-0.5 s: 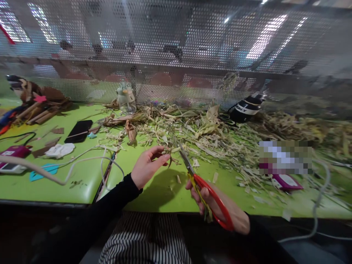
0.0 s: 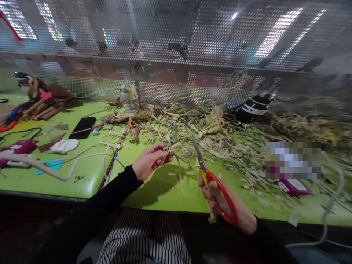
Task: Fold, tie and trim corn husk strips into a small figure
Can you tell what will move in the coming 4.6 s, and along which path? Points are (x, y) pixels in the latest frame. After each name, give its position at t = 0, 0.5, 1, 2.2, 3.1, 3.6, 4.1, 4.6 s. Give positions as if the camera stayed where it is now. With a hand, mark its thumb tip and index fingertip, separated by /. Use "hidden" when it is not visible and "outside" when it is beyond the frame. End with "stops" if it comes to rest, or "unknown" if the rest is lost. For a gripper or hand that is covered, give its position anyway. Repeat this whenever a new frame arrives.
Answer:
red and yellow scissors: (208, 177) (196, 196) (196, 196) (203, 175) (206, 168) stops
small tied corn husk figure: (171, 153) (170, 152) (172, 154) (173, 150) (166, 149) (166, 152) (158, 158) (158, 159)
left hand: (169, 151)/(165, 148) (170, 149)/(166, 148) (172, 153)/(169, 151) (170, 153)/(169, 149) (160, 148)/(158, 143) (160, 150)/(162, 146) (159, 166)/(160, 147) (160, 162)/(159, 151)
right hand: (206, 178)/(198, 184) (197, 206)/(194, 204) (189, 205)/(201, 206) (204, 179)/(197, 185) (201, 173)/(208, 174) (166, 153)/(164, 162) (157, 164)/(158, 174) (158, 168)/(154, 176)

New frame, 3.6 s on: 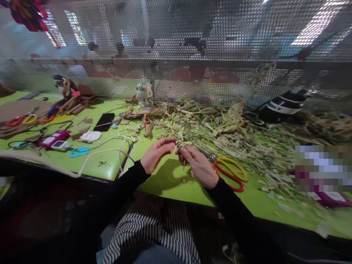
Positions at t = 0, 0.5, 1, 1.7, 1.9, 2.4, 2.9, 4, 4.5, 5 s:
small tied corn husk figure: (179, 147) (171, 151) (171, 153) (170, 161) (171, 171) (175, 152) (180, 155) (183, 153) (179, 150) (178, 147)
left hand: (174, 144)/(176, 141) (172, 158)/(173, 141) (173, 155)/(172, 146) (171, 166)/(173, 162) (169, 176)/(171, 174) (177, 158)/(170, 152) (180, 161)/(181, 157) (181, 154)/(181, 149) (179, 145)/(179, 144) (179, 142)/(177, 141)
right hand: (179, 147)/(177, 156) (171, 156)/(170, 166) (170, 161)/(167, 169) (172, 164)/(171, 170) (170, 173)/(171, 179) (180, 147)/(180, 149) (182, 150)/(184, 157) (180, 155)/(178, 159) (180, 149)/(178, 151) (175, 151)/(178, 161)

